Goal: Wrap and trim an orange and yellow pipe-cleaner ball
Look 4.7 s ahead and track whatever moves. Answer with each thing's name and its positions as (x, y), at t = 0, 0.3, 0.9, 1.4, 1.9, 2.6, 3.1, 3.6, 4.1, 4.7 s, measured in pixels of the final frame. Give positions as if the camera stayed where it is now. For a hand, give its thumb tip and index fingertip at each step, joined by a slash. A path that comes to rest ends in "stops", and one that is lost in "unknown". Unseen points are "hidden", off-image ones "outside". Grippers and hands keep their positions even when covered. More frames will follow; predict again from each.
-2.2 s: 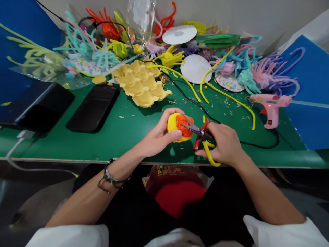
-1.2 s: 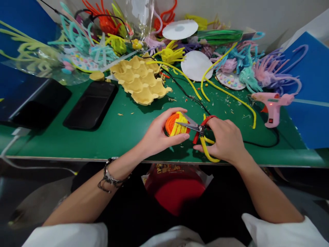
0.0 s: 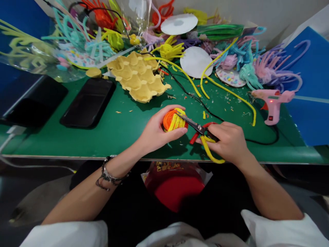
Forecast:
left hand: (190, 130)/(185, 112) (190, 133)/(187, 114) (191, 132)/(187, 114) (190, 131)/(180, 108) (193, 132)/(181, 110) (191, 137)/(185, 115) (190, 133)/(182, 110) (193, 133)/(181, 113) (189, 130)/(181, 102) (187, 133)/(178, 111)
right hand: (196, 137)/(210, 139) (190, 143)/(203, 130) (194, 138)/(211, 140) (192, 140)/(204, 127) (195, 136)/(209, 138) (192, 142)/(205, 134) (195, 135)/(207, 133) (192, 138)/(203, 128) (190, 139)/(202, 130) (191, 141)/(202, 130)

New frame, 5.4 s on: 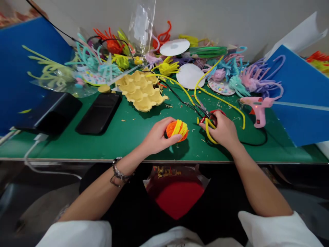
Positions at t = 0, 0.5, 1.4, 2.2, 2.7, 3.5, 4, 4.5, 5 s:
orange and yellow pipe-cleaner ball: (177, 130) (173, 127) (171, 127) (172, 126) (169, 124) (170, 125) stops
red and yellow scissors: (208, 119) (196, 135) (194, 134) stops
left hand: (183, 134)/(178, 130) (181, 131)/(177, 124) (178, 127)/(176, 126) (179, 127)/(176, 123) (178, 129)/(172, 120) (184, 132)/(166, 120) (184, 135)/(174, 109) (181, 133)/(176, 115) (181, 131)/(176, 117)
right hand: (199, 123)/(209, 119) (188, 144)/(198, 133) (187, 145)/(201, 139) (188, 145)/(201, 136) (188, 144)/(205, 141) (183, 146)/(197, 134) (186, 142)/(200, 132) (191, 138)/(206, 137) (187, 144)/(201, 133)

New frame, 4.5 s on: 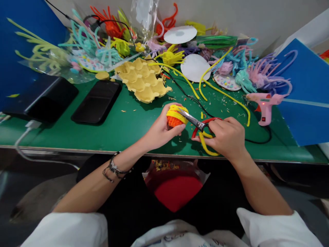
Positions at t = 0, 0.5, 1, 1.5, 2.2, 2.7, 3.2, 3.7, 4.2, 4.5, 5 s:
orange and yellow pipe-cleaner ball: (177, 117) (177, 116) (177, 117) (178, 118) (186, 109) (181, 105) (171, 106) (171, 106) (171, 106) (171, 106) (173, 99)
red and yellow scissors: (201, 127) (200, 127) (201, 127) (218, 112) (227, 113) stops
long yellow pipe cleaner: (180, 73) (180, 73) (180, 73) (180, 73) (180, 73) (185, 72) (203, 58) (210, 80) (265, 57) hidden hidden
left hand: (186, 126)/(181, 108) (185, 125)/(181, 109) (186, 125)/(182, 114) (185, 126)/(181, 114) (187, 120)/(188, 101) (181, 115)/(181, 99) (187, 80)/(195, 66) (174, 72)/(173, 77) (190, 76)/(189, 76) (183, 96)/(184, 76) (182, 99)/(179, 92)
right hand: (195, 132)/(210, 133) (190, 138)/(205, 128) (196, 131)/(210, 132) (212, 113)/(220, 120) (215, 90)/(209, 92) (186, 91)/(189, 86) (190, 78)/(182, 69) (229, 95)/(224, 103) (276, 75)/(275, 57) unknown

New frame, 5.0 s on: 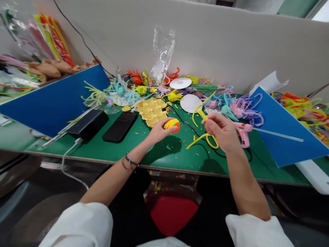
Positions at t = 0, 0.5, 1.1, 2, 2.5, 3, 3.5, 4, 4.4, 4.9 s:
orange and yellow pipe-cleaner ball: (172, 126) (174, 131) (178, 137) (177, 135) (177, 137) (178, 138) (176, 136) stops
long yellow pipe cleaner: (207, 134) (187, 134) (187, 132) (186, 125) (184, 126) (181, 125) (180, 122) (185, 124) (185, 126) (190, 126)
left hand: (178, 126)/(177, 121) (177, 130)/(176, 125) (178, 140)/(179, 130) (177, 136)/(182, 131) (179, 141)/(183, 133) (180, 141)/(182, 133) (174, 128)/(180, 133) (178, 135)/(179, 129) (179, 135)/(179, 133) (180, 138)/(176, 132)
right hand: (207, 121)/(205, 123) (192, 128)/(190, 131) (178, 145)/(182, 134) (181, 148)/(176, 137) (180, 147)/(176, 141) (181, 148)/(182, 136) (193, 141)/(186, 135) (189, 139)/(186, 140) stops

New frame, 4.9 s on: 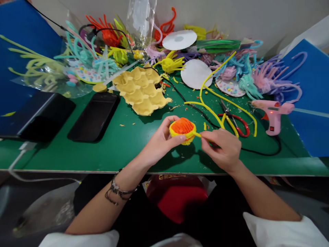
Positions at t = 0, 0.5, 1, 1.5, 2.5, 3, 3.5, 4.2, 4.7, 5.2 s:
orange and yellow pipe-cleaner ball: (182, 130) (183, 130) (183, 131) (183, 132) (185, 132) (193, 141) (189, 137) (186, 134) stops
long yellow pipe cleaner: (218, 120) (234, 114) (233, 114) (222, 117) (220, 119) (212, 118) (219, 119) (222, 119) (222, 120) (222, 116)
left hand: (190, 136)/(181, 123) (192, 137)/(181, 123) (193, 137)/(181, 124) (194, 140)/(180, 127) (193, 143)/(180, 128) (196, 152)/(190, 138) (194, 150)/(188, 134) (192, 144)/(184, 131) (190, 142)/(184, 132) (190, 142)/(183, 132)
right hand: (201, 137)/(198, 138) (203, 137)/(201, 139) (201, 137)/(201, 137) (197, 139)/(194, 139) (200, 137)/(197, 140) (189, 147)/(195, 131) (192, 145)/(198, 133) (198, 138)/(199, 140) (199, 138)/(195, 139) (196, 136)/(197, 141)

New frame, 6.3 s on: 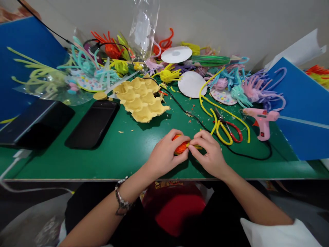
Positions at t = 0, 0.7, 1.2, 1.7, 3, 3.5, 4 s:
orange and yellow pipe-cleaner ball: (181, 145) (180, 151) (175, 149) (177, 151) (179, 151) (177, 154) (178, 150)
long yellow pipe cleaner: (215, 123) (210, 129) (212, 130) (217, 129) stops
left hand: (187, 149)/(190, 142) (190, 155)/(191, 149) (183, 155)/(187, 149) (185, 157)/(187, 151) (183, 157)/(185, 150) (185, 155)/(189, 153) (186, 154)/(185, 147)
right hand: (189, 146)/(189, 149) (192, 144)/(188, 143) (191, 155)/(176, 151) (191, 152)/(179, 148) (189, 153)/(185, 152) (192, 153)/(184, 151) (187, 151)/(189, 151)

